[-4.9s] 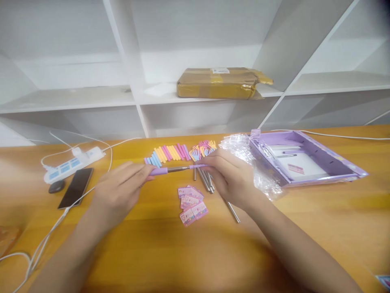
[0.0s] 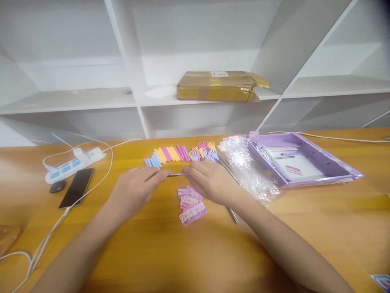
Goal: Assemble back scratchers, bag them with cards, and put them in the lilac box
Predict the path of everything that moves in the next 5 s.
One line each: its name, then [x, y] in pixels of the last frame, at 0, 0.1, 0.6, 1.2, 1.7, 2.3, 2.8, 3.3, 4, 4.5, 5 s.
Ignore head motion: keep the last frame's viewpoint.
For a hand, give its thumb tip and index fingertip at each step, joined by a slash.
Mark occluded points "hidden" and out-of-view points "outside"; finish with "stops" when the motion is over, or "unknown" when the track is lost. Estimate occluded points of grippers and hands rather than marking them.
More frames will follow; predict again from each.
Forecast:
purple telescopic back scratcher: [173, 175] [173, 175] [172, 176] [169, 171] [172, 178] [170, 170] [176, 135] [185, 130] [189, 128] [191, 133] [202, 138]
left hand: [159, 178]/[168, 174] [159, 178]/[169, 175] [159, 179]/[169, 175] [157, 175]/[163, 172] [155, 181]/[166, 177] [147, 172]/[157, 169] [87, 143]/[94, 139] [91, 141]/[89, 136] [91, 137]/[84, 136] [91, 141]/[88, 143] [104, 150]/[102, 150]
right hand: [190, 175]/[185, 178] [190, 176]/[185, 179] [188, 177]/[183, 178] [191, 170]/[187, 171] [194, 175]/[192, 179] [203, 167]/[196, 171] [264, 129]/[252, 132] [292, 122]/[278, 124] [296, 123]/[288, 114] [288, 125]/[292, 126] [289, 128]/[294, 129]

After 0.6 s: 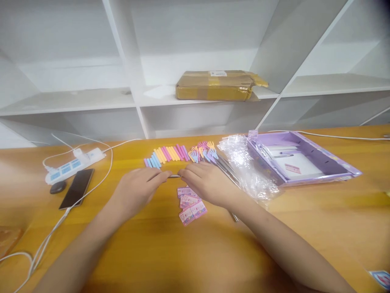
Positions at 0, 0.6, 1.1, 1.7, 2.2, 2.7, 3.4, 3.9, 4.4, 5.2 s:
purple telescopic back scratcher: [172, 176] [169, 171] [172, 178] [170, 170] [175, 135] [184, 130] [188, 127] [190, 133] [201, 137] [170, 177]
left hand: [159, 179]/[169, 175] [157, 175]/[163, 171] [155, 181]/[165, 176] [147, 172]/[156, 169] [87, 144]/[94, 140] [91, 142]/[89, 137] [90, 138]/[84, 137] [91, 143]/[88, 144] [104, 150]/[102, 150] [168, 179]/[161, 178]
right hand: [187, 176]/[182, 177] [191, 169]/[187, 171] [193, 174]/[192, 179] [203, 166]/[196, 170] [262, 128]/[251, 131] [290, 121]/[277, 122] [294, 121]/[287, 112] [286, 123]/[291, 124] [288, 127]/[293, 128] [188, 174]/[192, 180]

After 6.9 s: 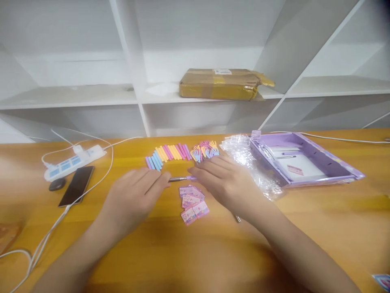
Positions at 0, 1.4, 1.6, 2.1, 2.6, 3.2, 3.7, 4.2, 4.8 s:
purple telescopic back scratcher: [172, 180] [182, 139] [182, 137] [193, 134] [191, 134] [188, 140] [188, 138] [183, 141] [175, 162]
left hand: [163, 183]/[165, 179] [130, 147]/[136, 145] [121, 144]/[127, 143] [115, 141]/[120, 139] [111, 144]/[113, 141] [108, 146]/[112, 143] [109, 146]/[115, 144] [125, 151]/[134, 147] [154, 169]/[162, 166]
right hand: [200, 176]/[190, 175] [242, 131]/[232, 132] [251, 127]/[243, 128] [273, 129]/[266, 127] [277, 131]/[267, 128] [270, 139]/[266, 137] [268, 132]/[266, 131] [245, 134]/[243, 134] [199, 159]/[200, 161]

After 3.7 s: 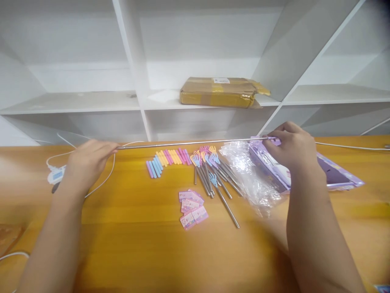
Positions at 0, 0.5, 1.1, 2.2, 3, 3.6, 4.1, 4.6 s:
purple telescopic back scratcher: [188, 143] [183, 146] [175, 167] [175, 180] [167, 137] [178, 137] [185, 139] [189, 140]
left hand: [113, 151]/[119, 148] [127, 155]/[136, 152] [155, 173]/[163, 171] [161, 184]/[175, 179] [97, 145]/[100, 144] [103, 146]/[101, 147] [101, 146]/[97, 151] [98, 147]/[94, 151]
right hand: [265, 139]/[264, 137] [244, 140]/[242, 140] [198, 164]/[199, 166] [184, 181]/[188, 183] [249, 134]/[240, 132] [265, 132]/[262, 127] [282, 129]/[277, 133] unknown

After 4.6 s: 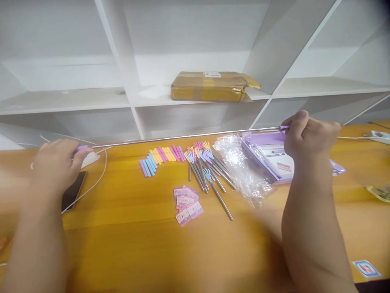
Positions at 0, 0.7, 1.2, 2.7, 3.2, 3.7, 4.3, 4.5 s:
purple telescopic back scratcher: [182, 137] [200, 138] [194, 144] [170, 181] [168, 172] [170, 168] [175, 178] [173, 180]
clear plastic bag: hidden hidden hidden hidden hidden [248, 136] [174, 178] [176, 173]
left hand: [85, 148]/[82, 152] [97, 149]/[89, 159] [117, 156]/[105, 162] [169, 184]/[161, 187] [161, 181]/[162, 176] [165, 182]/[170, 179] [183, 198]/[182, 202] [184, 198]/[184, 202]

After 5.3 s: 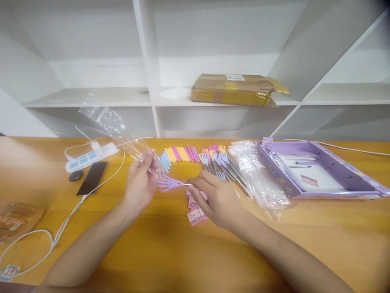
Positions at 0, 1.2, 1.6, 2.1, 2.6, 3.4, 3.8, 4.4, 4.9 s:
purple telescopic back scratcher: [193, 186] [197, 177] [199, 176] [200, 171] [200, 172] [204, 174] [201, 173] [180, 167] [171, 173]
clear plastic bag: [121, 135] [120, 147] [117, 148] [120, 156] [118, 155] [119, 155] [126, 160] [125, 149] [139, 153]
left hand: [153, 152]/[154, 154] [150, 154]/[150, 156] [147, 151]/[149, 154] [167, 163]/[165, 158] [159, 157]/[157, 158] [161, 159]/[160, 165] [174, 169]/[172, 169] [166, 159]/[164, 159] [178, 167]/[178, 170]
right hand: [191, 188]/[189, 190] [197, 182]/[192, 179] [198, 178]/[193, 177] [201, 175]/[195, 173] [202, 174]/[197, 176] [204, 176]/[200, 179] [203, 175]/[196, 176] [202, 178]/[211, 189] [199, 193]/[189, 194]

